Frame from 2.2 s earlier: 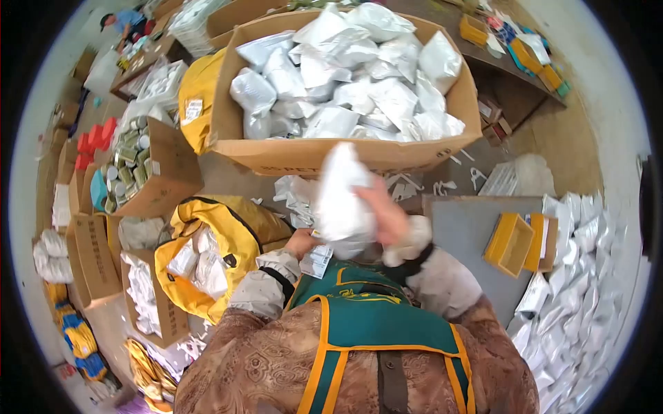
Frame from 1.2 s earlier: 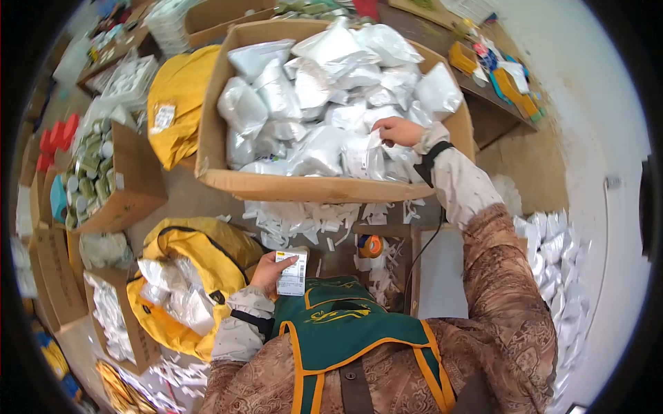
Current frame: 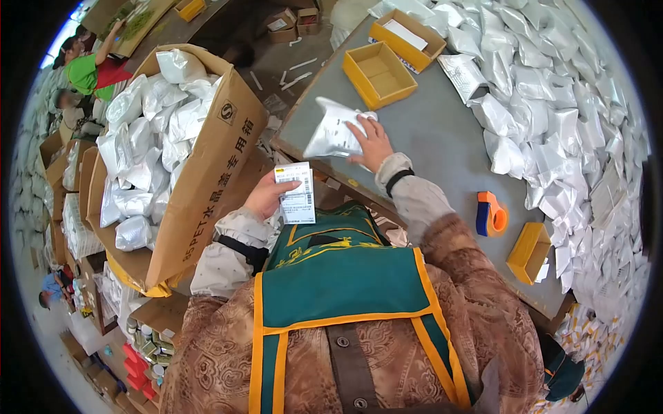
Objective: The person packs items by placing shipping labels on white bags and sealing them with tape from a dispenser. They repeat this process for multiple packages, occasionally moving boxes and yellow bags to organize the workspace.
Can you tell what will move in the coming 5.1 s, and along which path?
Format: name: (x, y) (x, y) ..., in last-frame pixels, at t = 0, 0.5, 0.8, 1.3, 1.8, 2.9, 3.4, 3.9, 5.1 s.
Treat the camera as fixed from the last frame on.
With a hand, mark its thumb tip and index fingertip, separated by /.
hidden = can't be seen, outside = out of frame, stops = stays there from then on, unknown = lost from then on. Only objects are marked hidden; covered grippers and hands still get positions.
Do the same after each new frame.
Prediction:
white mailer bag: (338, 131) (315, 117) (315, 117) (315, 117) (315, 117) (315, 117) (315, 117) (314, 106) (302, 107)
stack of shipping labels: (296, 194) (301, 191) (300, 197) (300, 199) (287, 217) (311, 205) (323, 198) (350, 183) (351, 182)
single shipping label: hidden hidden (304, 139) (296, 169) (319, 113) (299, 167) (338, 81) (357, 83) (345, 120)
left hand: (298, 185)/(298, 172) (306, 183)/(307, 170) (303, 183)/(299, 164) (300, 179)/(302, 173) (287, 202)/(290, 198) (310, 171)/(308, 166) (329, 169)/(322, 187) (357, 155)/(355, 163) (358, 156)/(353, 166)
right hand: (351, 155)/(350, 123) (307, 165)/(311, 160) (314, 122)/(318, 121) (300, 173)/(298, 162) (333, 90)/(337, 98) (314, 167)/(316, 170) (357, 84)/(354, 85) (375, 86)/(373, 88) (361, 118)/(364, 118)

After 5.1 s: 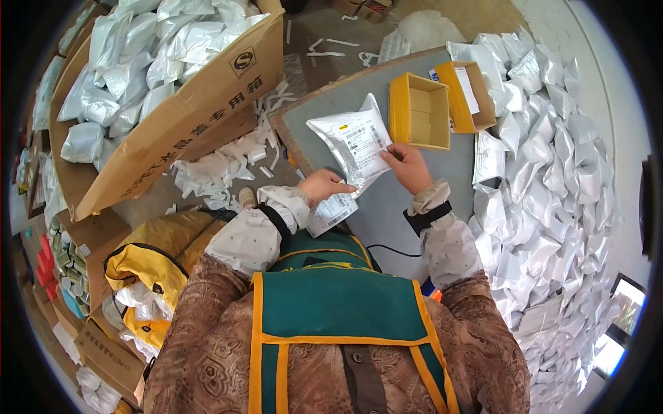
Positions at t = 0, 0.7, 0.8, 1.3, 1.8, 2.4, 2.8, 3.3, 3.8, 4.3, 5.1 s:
white mailer bag: (350, 141) (361, 140) (362, 139) (366, 141) (365, 139) (365, 141) (355, 135) (354, 131) (343, 133) (341, 138) (150, 295)
stack of shipping labels: (333, 211) (334, 212) (337, 211) (340, 213) (341, 211) (339, 210) (342, 209) (338, 205) (332, 212) (318, 211) (198, 271)
single shipping label: (364, 145) (368, 143) (369, 143) (374, 144) (375, 143) (376, 144) (365, 140) (368, 134) (356, 132) (342, 141) hidden
left hand: (355, 190)/(343, 194) (358, 191)/(348, 194) (360, 191)/(352, 193) (365, 189)/(359, 196) (363, 190)/(361, 192) (361, 189)/(358, 192) (364, 188)/(362, 187) (360, 184)/(358, 184) (353, 189)/(349, 189) (331, 189)/(331, 185) (181, 254)/(190, 251)
right hand: (382, 155)/(384, 155) (378, 159)/(390, 152) (376, 160)/(390, 152) (379, 162)/(394, 152) (381, 165)/(397, 152) (393, 159)/(402, 154) (391, 167)/(393, 151) (399, 157)/(390, 162) (352, 145)/(351, 123) (343, 141)/(338, 118) (105, 262)/(100, 257)

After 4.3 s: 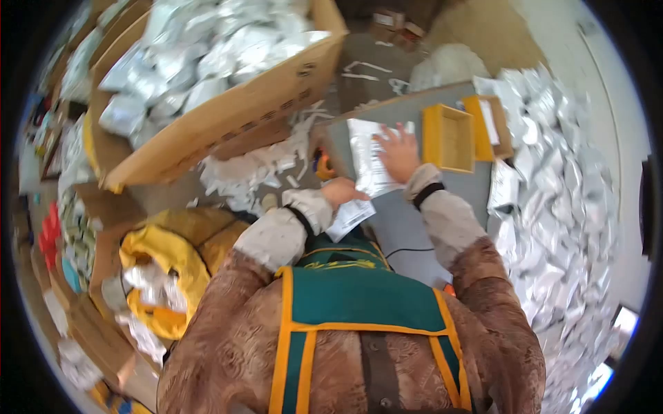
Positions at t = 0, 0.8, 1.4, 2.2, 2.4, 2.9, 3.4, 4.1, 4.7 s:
white mailer bag: (375, 155) (167, 276) (167, 301) (167, 301) (167, 301) (167, 301) (167, 301) hidden hidden
stack of shipping labels: (350, 217) (220, 262) (180, 216) (184, 228) (186, 231) (179, 250) (174, 244) (200, 185) (320, 189)
label backing paper: hidden hidden (209, 174) (277, 173) hidden hidden hidden hidden hidden
white mailer bag: hidden hidden (190, 107) (190, 107) (190, 107) (190, 107) (188, 114) (296, 46) (412, 240)
white bag with gray patch: hidden hidden hidden hidden hidden hidden hidden (240, 33) (427, 196)
left hand: (365, 198)/(364, 195) (212, 239)/(221, 239) (176, 189)/(184, 190) (181, 219)/(187, 207) (179, 223)/(187, 216) (172, 246)/(178, 238) (172, 247)/(175, 235) (197, 183)/(204, 173) (326, 181)/(330, 179)
right hand: (382, 156)/(380, 135) (136, 229)/(130, 224) (199, 161)/(205, 168) (301, 170)/(305, 169) (264, 127)/(264, 118) (203, 86)/(228, 82) (200, 93)/(207, 89) (319, 91)/(316, 87) (396, 275)/(395, 267)

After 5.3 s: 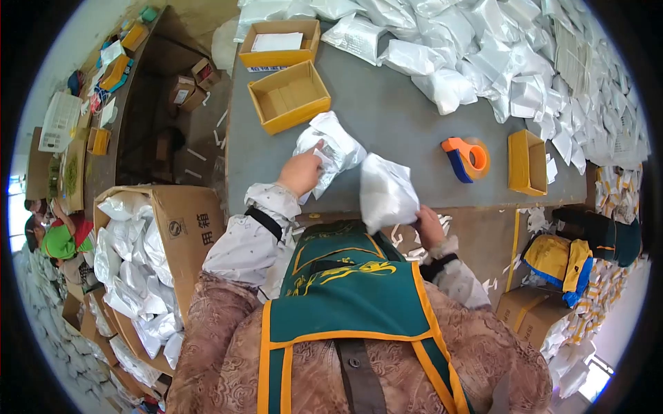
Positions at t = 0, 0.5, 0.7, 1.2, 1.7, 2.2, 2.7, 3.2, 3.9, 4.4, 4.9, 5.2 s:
stack of shipping labels: (272, 238) (291, 214) (279, 233) (273, 247) (325, 218) (278, 207) (260, 171) (259, 182) stops
white mailer bag: (386, 193) (408, 145) stops
white bag with gray patch: (330, 150) (325, 152) (325, 152) (325, 152) (325, 152) (325, 152) (325, 152) (335, 154) (333, 170) stops
orange and blue tape dispenser: (465, 158) (465, 158) (465, 158) (465, 158) (465, 158) (465, 158) (467, 156) (490, 163) (366, 227) (353, 237) (356, 249) (354, 243)
left hand: (317, 172)/(318, 169) (295, 205)/(297, 199) (279, 224)/(281, 219) (270, 233)/(275, 227) (330, 237)/(331, 224) (280, 212)/(276, 203) (262, 180)/(245, 173) (337, 167)/(319, 133) (334, 203)/(342, 207) (333, 210)/(344, 205) (328, 241)/(337, 233) (327, 230)/(335, 223)
right hand: (416, 211)/(410, 206) (407, 194)/(408, 191) (352, 147)/(354, 128) (307, 198)/(308, 182) (338, 181)/(338, 181) (390, 176)/(389, 169) (463, 173)/(471, 159) (503, 174)/(501, 169) (376, 246)/(375, 231) (364, 276)/(368, 249) (367, 286)/(372, 262) (360, 283)/(369, 255)

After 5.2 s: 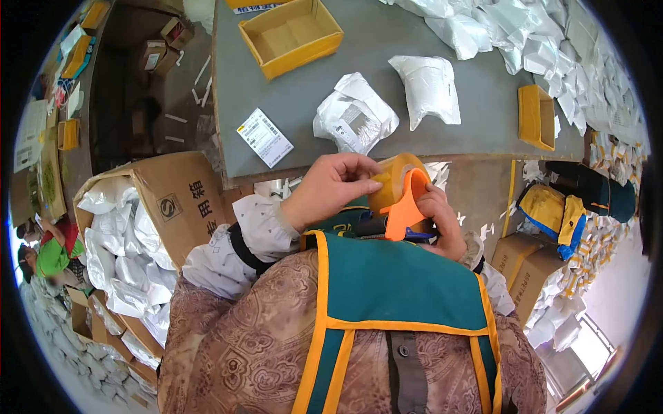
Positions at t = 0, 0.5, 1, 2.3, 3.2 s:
white bag with gray patch: (354, 114) (354, 114) (354, 114) (375, 127) (349, 136)
orange and blue tape dispenser: (401, 200) (393, 200) (413, 202) (411, 172) (384, 155)
left hand: (373, 188)/(380, 178) (356, 223)/(361, 220) (349, 157)/(354, 154) (368, 107)/(349, 110) (342, 144)/(330, 103)
right hand: (409, 245)/(418, 213) (405, 239)/(410, 207) (424, 229)/(422, 195) (408, 172)/(418, 180) (390, 160)/(392, 162)

